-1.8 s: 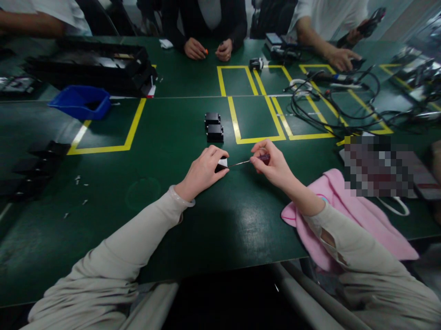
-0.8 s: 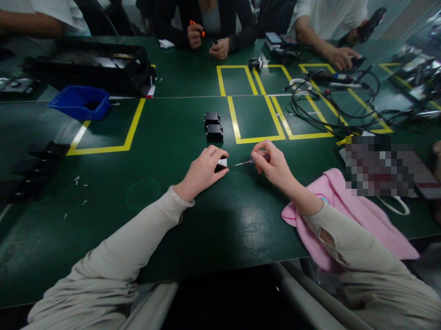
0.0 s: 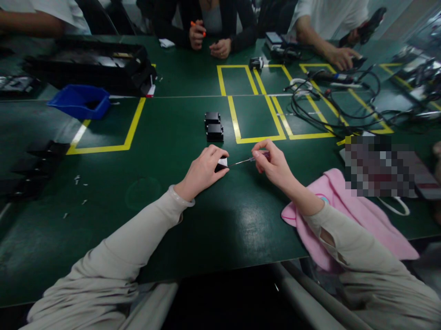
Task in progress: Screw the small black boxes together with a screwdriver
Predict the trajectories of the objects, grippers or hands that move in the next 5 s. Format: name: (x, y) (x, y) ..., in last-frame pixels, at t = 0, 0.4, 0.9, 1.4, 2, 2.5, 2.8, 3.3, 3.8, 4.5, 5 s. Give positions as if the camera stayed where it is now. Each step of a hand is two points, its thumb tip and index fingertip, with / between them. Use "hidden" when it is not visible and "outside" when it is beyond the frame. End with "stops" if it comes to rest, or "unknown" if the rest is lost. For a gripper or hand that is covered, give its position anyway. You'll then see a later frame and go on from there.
small screwdriver with purple handle: (254, 159) (253, 159) (253, 158) (253, 158) (253, 158) (253, 159) (253, 159) (253, 160) (253, 158) (246, 157) (220, 144)
right hand: (251, 153)/(255, 154) (251, 152)/(255, 157) (251, 152)/(254, 152) (252, 150)/(255, 155) (251, 152)/(254, 153) (250, 153)/(254, 156) (250, 153)/(254, 153) (251, 152)/(254, 156) (251, 154)/(255, 153) (243, 152)/(249, 155) (215, 145)/(216, 143)

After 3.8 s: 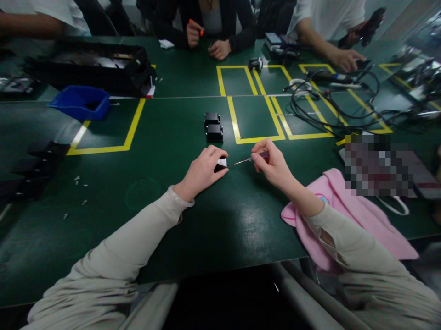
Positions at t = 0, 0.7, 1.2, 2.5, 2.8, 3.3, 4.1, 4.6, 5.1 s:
small screwdriver with purple handle: (252, 159) (246, 157) (220, 145) (224, 146) (224, 148) (225, 146) (227, 149) stops
left hand: (225, 169)/(227, 157) (224, 168)/(226, 156) (218, 169)/(222, 153) (219, 165)/(219, 162) stops
right hand: (250, 154)/(254, 154) (242, 152)/(248, 156) (214, 146)/(215, 143) (224, 151)/(219, 150) (218, 151)/(221, 151) (223, 149)/(222, 149) (224, 152)/(222, 153) stops

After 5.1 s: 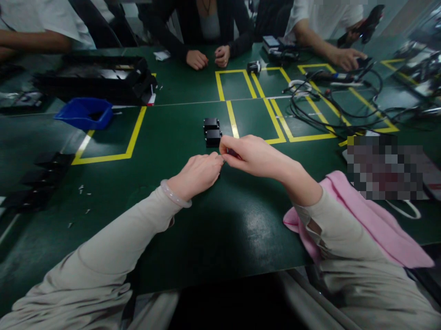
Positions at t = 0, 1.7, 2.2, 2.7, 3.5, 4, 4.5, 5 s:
small screwdriver with purple handle: (228, 153) (232, 144) (237, 136) (238, 138) (236, 137) (240, 138) (240, 142) (229, 156)
small black box: hidden (211, 167) (211, 167) (211, 167) (211, 167) (211, 167) (215, 175) (216, 178)
left hand: (218, 169)/(217, 168) (136, 176)/(135, 180) unknown
right hand: (224, 157)/(223, 158) (229, 138)/(222, 139) (237, 130)/(232, 133) (236, 132)/(231, 135) (233, 134)/(228, 134) (230, 136)/(232, 137) (230, 138)/(233, 143) (220, 153)/(224, 155)

